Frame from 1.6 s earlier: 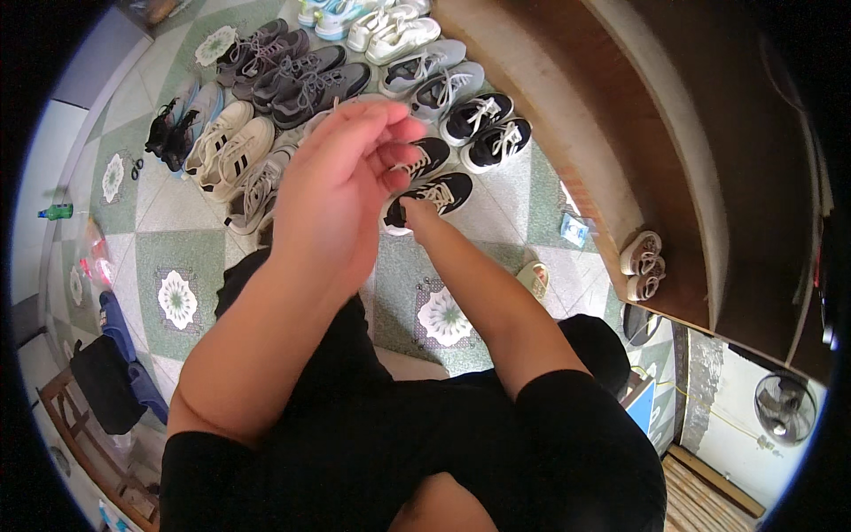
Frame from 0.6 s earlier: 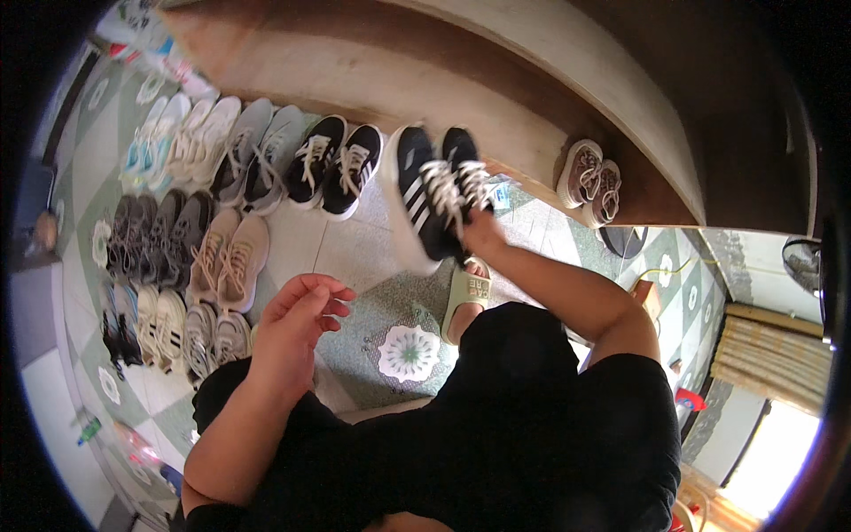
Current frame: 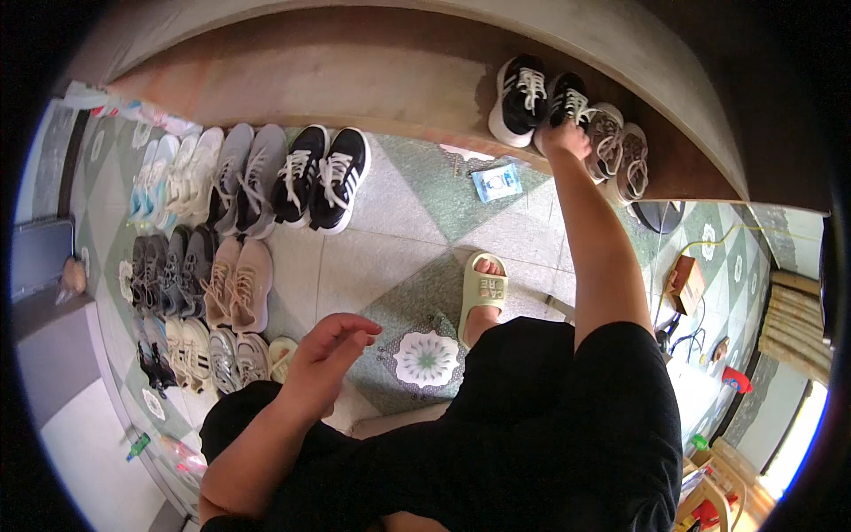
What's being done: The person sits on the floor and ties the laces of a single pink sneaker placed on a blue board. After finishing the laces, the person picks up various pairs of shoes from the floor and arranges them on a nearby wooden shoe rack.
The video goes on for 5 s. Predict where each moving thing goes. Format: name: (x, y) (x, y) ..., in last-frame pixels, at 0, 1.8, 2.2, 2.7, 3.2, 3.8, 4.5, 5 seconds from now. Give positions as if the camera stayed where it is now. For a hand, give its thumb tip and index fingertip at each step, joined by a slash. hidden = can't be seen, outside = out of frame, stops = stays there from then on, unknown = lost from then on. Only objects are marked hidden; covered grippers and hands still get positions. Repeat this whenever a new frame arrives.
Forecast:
pair of black sneakers with white laces: (320, 177) (450, 84) stops
pair of pink sneakers: (239, 282) (239, 282) (239, 282) (239, 282) (249, 279) (238, 300) (355, 71) (348, 73)
left hand: (363, 336)/(373, 328) (298, 369)/(309, 346) (284, 422)/(283, 388) (235, 481)/(230, 459) (190, 458)/(186, 439) (212, 438)/(213, 421) (239, 368)/(251, 351) (210, 396)/(220, 377)
right hand: (550, 125)/(567, 122) (455, 88)/(479, 88) (349, 185)/(343, 170) (253, 334)/(250, 320) (256, 316)/(251, 299) (243, 317)/(263, 281) (345, 100)/(363, 81) (247, 235)/(240, 204)

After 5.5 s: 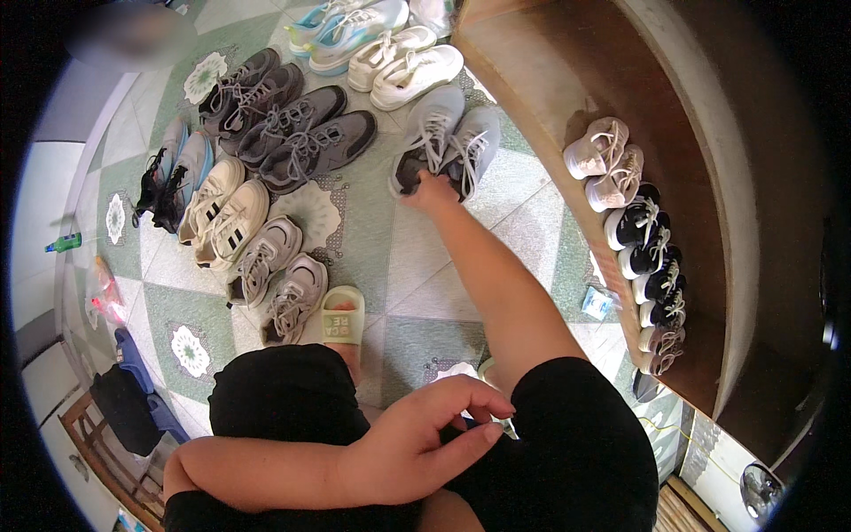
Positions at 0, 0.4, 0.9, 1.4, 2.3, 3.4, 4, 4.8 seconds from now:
pair of light grey sneakers: (445, 146) (457, 173) (560, 77) stops
pair of silver-grey chunky sneakers: (279, 281) (279, 281) (279, 281) (279, 281) (281, 286) (245, 485) (759, 209) (714, 93)
left hand: (492, 436)/(507, 410) (497, 441)/(512, 420) (521, 385)/(531, 364) (542, 409)/(552, 379) (275, 325)/(269, 315) (245, 443)/(249, 431) (712, 155)/(733, 143) (657, 120)/(659, 59)
right hand: (403, 205)/(424, 179) (420, 234)/(447, 212) (522, 88)/(551, 78) (483, 137)/(497, 116) (396, 371)/(397, 362) outside/(406, 464) (732, 289)/(721, 242) (691, 126)/(728, 155)

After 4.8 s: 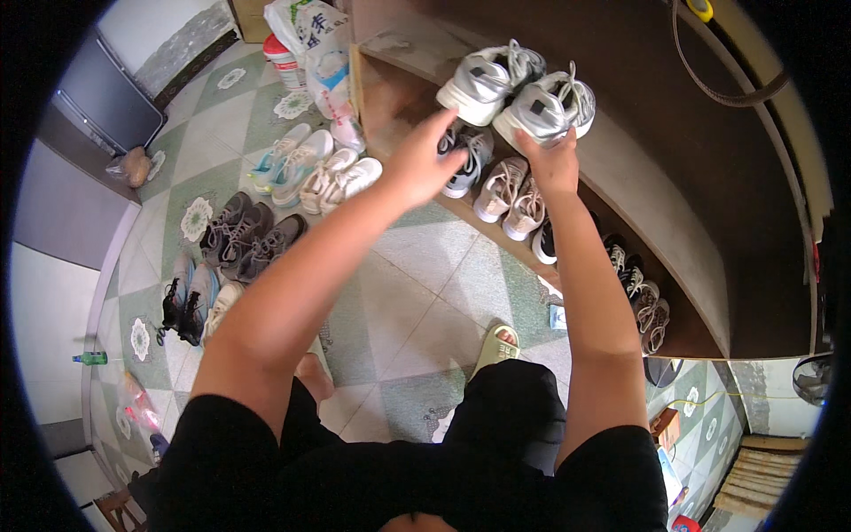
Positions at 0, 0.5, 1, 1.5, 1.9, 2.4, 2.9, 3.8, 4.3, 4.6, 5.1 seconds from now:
pair of silver-grey chunky sneakers: (519, 97) (467, 55) (419, 31) stops
pair of cream sneakers with black stripes: (223, 306) (223, 306) (223, 306) (223, 306) (223, 306) (223, 306) (232, 329) (127, 367) (450, 111) (582, 96) (551, 110)
left hand: (463, 155)/(452, 112) (319, 365)/(324, 346) (359, 333)/(367, 296) (524, 273)/(530, 240) (268, 240)/(270, 225) (231, 367)/(231, 352) (237, 367)/(236, 359) (175, 410)/(155, 413) (436, 246)/(435, 231) (553, 161)/(564, 151) (509, 132)/(489, 90)
right hand: (517, 135)/(575, 131) (462, 88)/(521, 79) (417, 58)/(479, 47) (378, 165)/(408, 133) (423, 288)/(430, 276) (338, 363)/(344, 358) (342, 352)/(352, 351) (184, 409)/(128, 374) (444, 254)/(472, 198) (554, 175)/(594, 147) (541, 152)/(582, 132)

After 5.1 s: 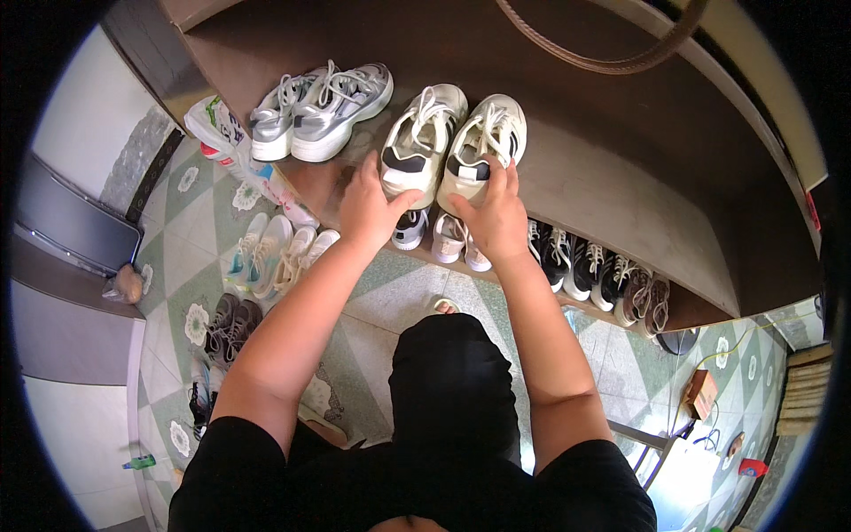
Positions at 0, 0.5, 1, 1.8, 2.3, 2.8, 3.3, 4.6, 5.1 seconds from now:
pair of cream sneakers with black stripes: (455, 146) (426, 120) (432, 116) stops
pair of dark grey sneakers with black trim: (270, 351) (270, 351) (270, 351) (299, 349) (301, 368) (327, 315) (596, 193) (550, 152) (571, 153)
left hand: (416, 191)/(384, 154) (359, 181)/(349, 158) (263, 348)/(265, 348) (314, 396)/(310, 379) (304, 369)/(294, 363) (368, 404)/(332, 405) (586, 263)/(582, 236) (352, 305)/(348, 285) (209, 418)/(209, 416)
right hand: (455, 199)/(493, 158) (426, 159)/(469, 118) (323, 250)/(332, 201) (316, 380)/(316, 363) (322, 385)/(325, 348) (373, 405)/(422, 320) (564, 261)/(633, 242) (561, 194)/(621, 195) (272, 340)/(255, 312)

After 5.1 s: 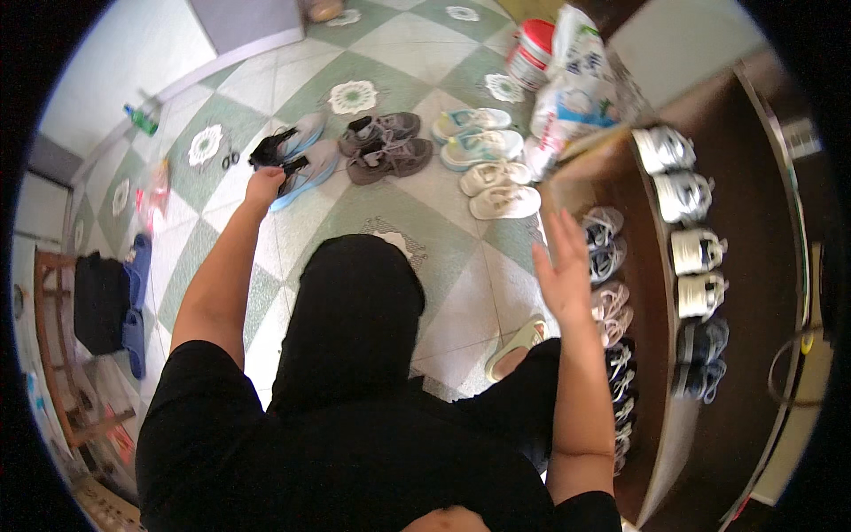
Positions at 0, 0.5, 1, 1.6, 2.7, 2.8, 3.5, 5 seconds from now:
pair of black, grey and blue sneakers: (295, 160) (295, 161) (294, 182) (285, 255) (681, 404) (683, 415) (683, 440) (690, 436)
left hand: (285, 176)/(283, 172) (277, 186)/(274, 168) (276, 196)/(276, 195) (311, 278)/(305, 260) (635, 445)/(641, 441) (639, 456)/(642, 452) (670, 440)/(691, 446) (486, 209)/(494, 200)
right hand: (538, 248)/(553, 216) (458, 261)/(460, 242) (422, 291)/(424, 268) (418, 322)/(418, 309) (632, 468)/(656, 451) (632, 476)/(652, 460) (652, 467)/(657, 468) (547, 306)/(556, 285)

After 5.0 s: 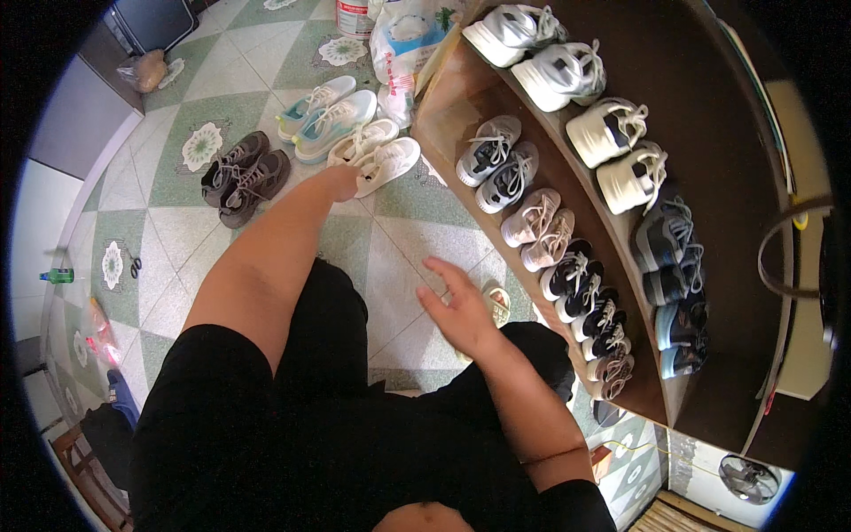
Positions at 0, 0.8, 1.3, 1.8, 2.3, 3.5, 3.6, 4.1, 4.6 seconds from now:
pair of small white sneakers: (375, 157) (363, 180) (352, 203) (431, 204) (656, 383) (693, 385) (687, 381) (691, 392) (691, 392)
left hand: (352, 191)/(359, 176) (340, 223)/(349, 211) (350, 229)/(352, 204) (403, 257)/(411, 220) (589, 425)/(609, 425) (663, 389)/(689, 378) (645, 401)/(674, 387) (522, 325)/(538, 302) (258, 225)/(254, 208)
right hand: (420, 293)/(428, 258) (430, 261)/(434, 230) (415, 272)/(425, 240) (432, 243)/(460, 233) (580, 417)/(641, 412) (666, 393)/(680, 403) (666, 394)/(678, 401) (592, 345)/(608, 332) (398, 327)/(395, 282)

